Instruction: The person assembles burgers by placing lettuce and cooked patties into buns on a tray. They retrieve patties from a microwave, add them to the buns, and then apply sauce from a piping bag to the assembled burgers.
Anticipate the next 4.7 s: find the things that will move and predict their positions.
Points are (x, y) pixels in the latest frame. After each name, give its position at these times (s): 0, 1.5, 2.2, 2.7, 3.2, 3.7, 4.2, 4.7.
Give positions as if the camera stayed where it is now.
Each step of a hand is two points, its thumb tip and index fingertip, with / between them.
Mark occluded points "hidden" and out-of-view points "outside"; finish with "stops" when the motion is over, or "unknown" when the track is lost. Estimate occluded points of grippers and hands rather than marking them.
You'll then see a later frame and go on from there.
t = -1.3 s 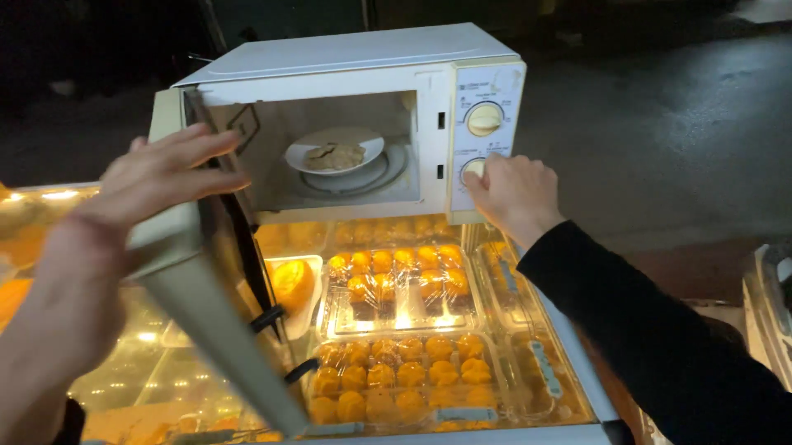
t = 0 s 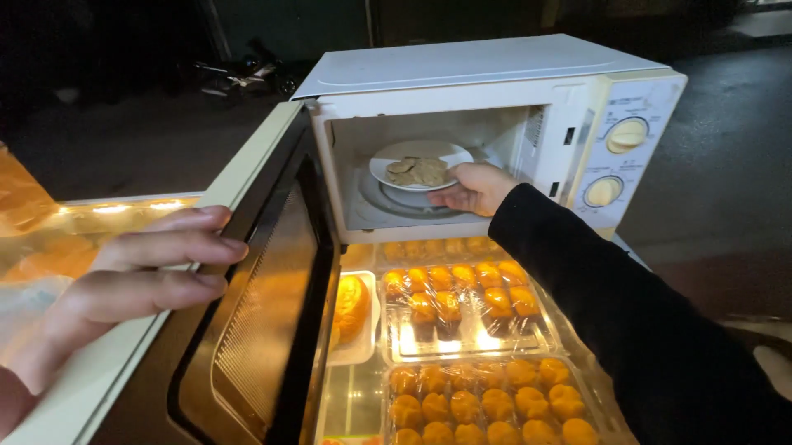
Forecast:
white plate: (421, 166) (43, 162) outside outside hidden hidden hidden hidden
left hand: (206, 307)/(225, 288) outside outside outside unknown
right hand: (446, 175)/(438, 177) (117, 178)/(110, 173) outside outside unknown

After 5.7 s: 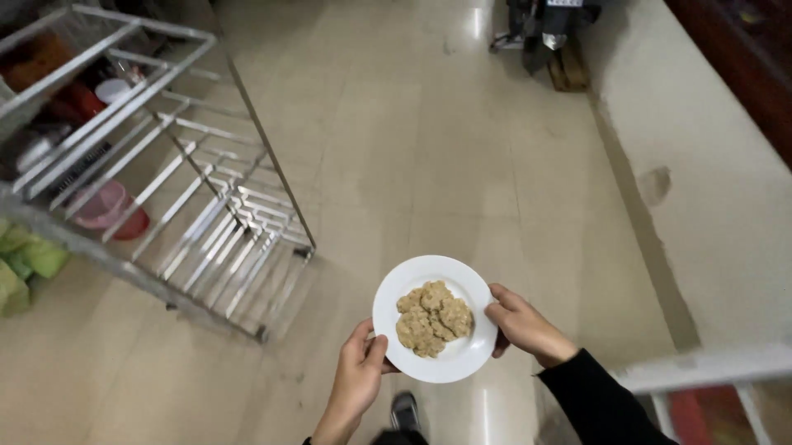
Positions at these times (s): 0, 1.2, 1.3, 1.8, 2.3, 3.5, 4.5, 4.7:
white plate: (436, 319) (170, 67) (168, 56) (138, 24) (90, 18) (43, 38) (34, 40) (41, 49)
left hand: (385, 335)/(391, 320) (154, 84)/(162, 82) (153, 72)/(160, 70) (129, 44)/(132, 45) (84, 38)/(85, 41) (35, 49)/(37, 55) (21, 49)/(24, 55) outside
right hand: (491, 308)/(474, 298) (192, 61)/(195, 65) (191, 52)/(193, 56) (156, 16)/(156, 23) (105, 10)/(104, 17) (54, 31)/(58, 39) (50, 39)/(54, 46) (48, 42)/(52, 48)

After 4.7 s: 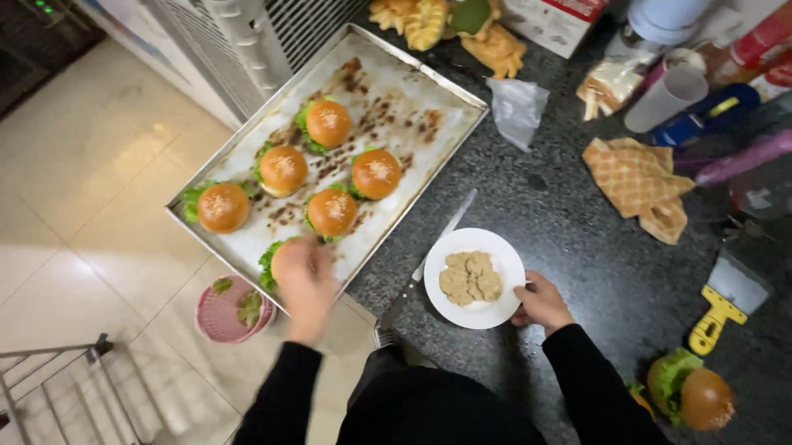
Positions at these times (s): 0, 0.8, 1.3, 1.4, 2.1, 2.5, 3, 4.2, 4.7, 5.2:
sesame bun with lettuce: (287, 265) (310, 273) (506, 277) (531, 284) (582, 314) (576, 308) (564, 307) (322, 269) (304, 273) (303, 275)
cooked patty: hidden hidden hidden hidden hidden (527, 272) (531, 290) hidden hidden hidden
left hand: (324, 253)/(325, 247) (316, 262)/(284, 254) (495, 265)/(481, 251) (496, 258)/(491, 250) (486, 292)/(490, 274) (530, 282)/(518, 253) (534, 307)/(545, 283) (332, 266)/(298, 235) (312, 260)/(294, 237) (322, 189)/(317, 193)
right hand: (514, 287)/(518, 276) (503, 269)/(523, 243) (481, 301)/(531, 256) (509, 299)/(560, 266) (588, 330)/(594, 302) (582, 318)/(581, 298) (560, 324)/(567, 288) (438, 264)/(457, 239) (341, 217)/(372, 206) (327, 228)/(366, 189)

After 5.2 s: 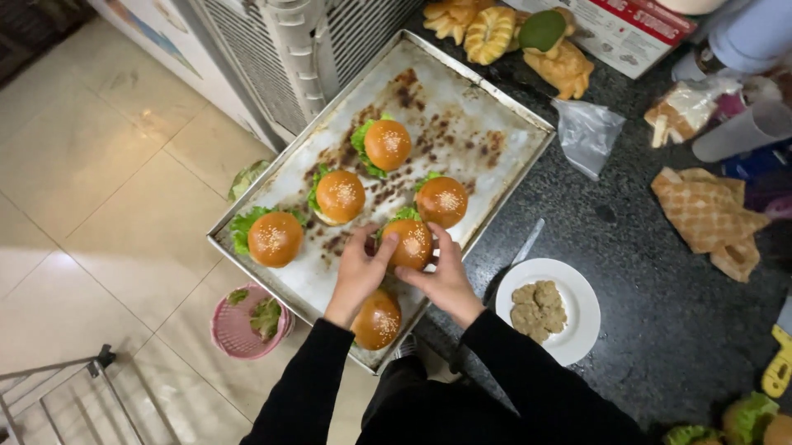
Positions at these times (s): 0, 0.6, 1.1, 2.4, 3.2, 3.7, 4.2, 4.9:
sesame bun with lettuce: (406, 245) (577, 315) (640, 356) (612, 351) (411, 259) stops
sesame bun with lettuce: (442, 201) (442, 201) (442, 201) (442, 201) (442, 201) (434, 193) (496, 202) (655, 366)
left hand: (397, 228)/(380, 225) (546, 295)/(534, 289) (519, 327)/(538, 316) (608, 332)/(565, 296) (430, 262)/(391, 218) (387, 248)/(359, 208) (442, 263)/(430, 222) (542, 310)/(524, 292)
right hand: (401, 270)/(436, 223) (554, 339)/(604, 294) (634, 372)/(655, 334) (643, 363)/(627, 318) (469, 227)/(496, 208) (410, 211)/(455, 177) (477, 214)/(516, 183) (643, 381)/(677, 354)

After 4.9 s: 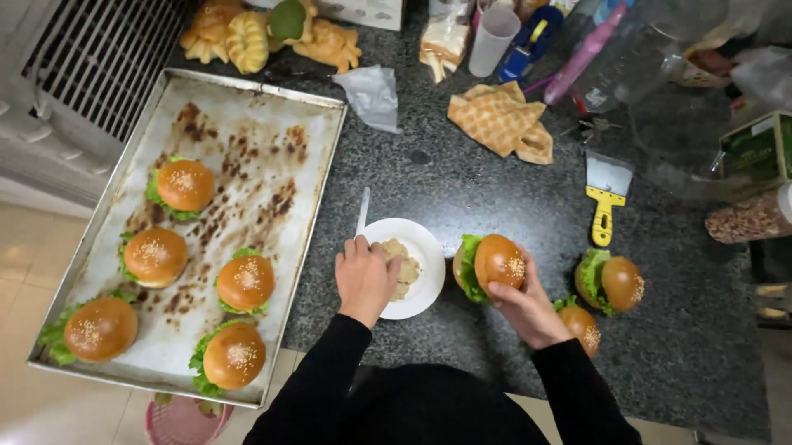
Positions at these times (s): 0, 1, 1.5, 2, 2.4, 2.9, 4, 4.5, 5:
sesame bun with lettuce: (494, 266) (504, 270) (482, 277) (387, 265) (261, 214) stops
sesame bun with lettuce: (100, 329) (100, 329) (100, 329) (100, 329) (100, 329) (100, 329) (107, 321) (399, 258) (497, 265)
left hand: (398, 264)/(376, 255) (482, 273)/(478, 247) (444, 260)/(436, 235) (380, 263)/(347, 228) (263, 199)/(232, 194) (153, 219)/(143, 215) (75, 314)/(54, 345) (381, 264)/(373, 248) (393, 280)/(384, 258)
right hand: (486, 283)/(509, 246) (505, 301)/(509, 247) (507, 283)/(493, 241) (422, 281)/(424, 232) (405, 259)/(404, 217) (398, 248)/(394, 216) (336, 275)/(329, 250) (390, 291)/(415, 230) (494, 287)/(514, 244)

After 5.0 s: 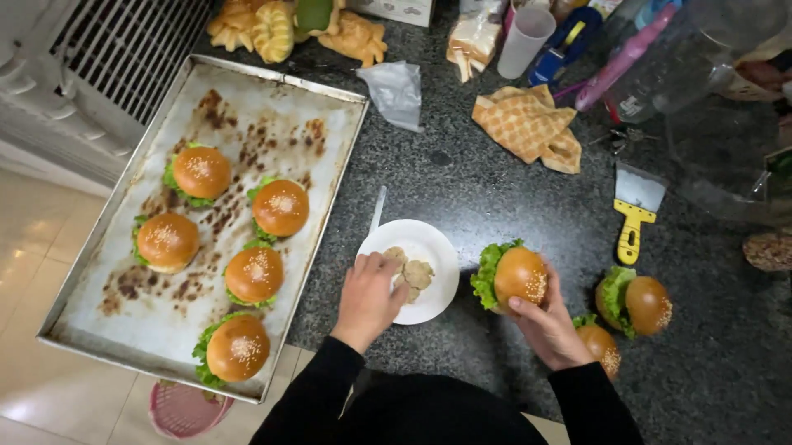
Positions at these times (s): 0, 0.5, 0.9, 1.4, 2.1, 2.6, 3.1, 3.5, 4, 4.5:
sesame bun with lettuce: (516, 278) (516, 278) (513, 283) (501, 283) (452, 294) (188, 314) (156, 331) stops
sesame bun with lettuce: (167, 241) (167, 241) (167, 241) (167, 241) (167, 241) (167, 241) (167, 241) (167, 244) (179, 234) (431, 275)
cooked patty: hidden hidden (442, 269) (461, 266) hidden hidden hidden hidden hidden hidden
left hand: (407, 285)/(399, 262) (432, 285)/(417, 271) (456, 279)/(450, 252) (473, 283)/(474, 254) (443, 290)/(407, 258) (184, 314)/(159, 273) (158, 317)/(137, 293) (139, 223)/(142, 246) (188, 221)/(148, 219) (410, 274)/(403, 257)
right hand: (512, 302)/(535, 258) (517, 300)/(528, 255) (517, 305)/(513, 263) (505, 308)/(501, 262) (464, 310)/(473, 255) (390, 301)/(390, 245) (344, 270)/(343, 240) (365, 261)/(358, 246) (378, 263)/(372, 245) (417, 309)/(448, 248)

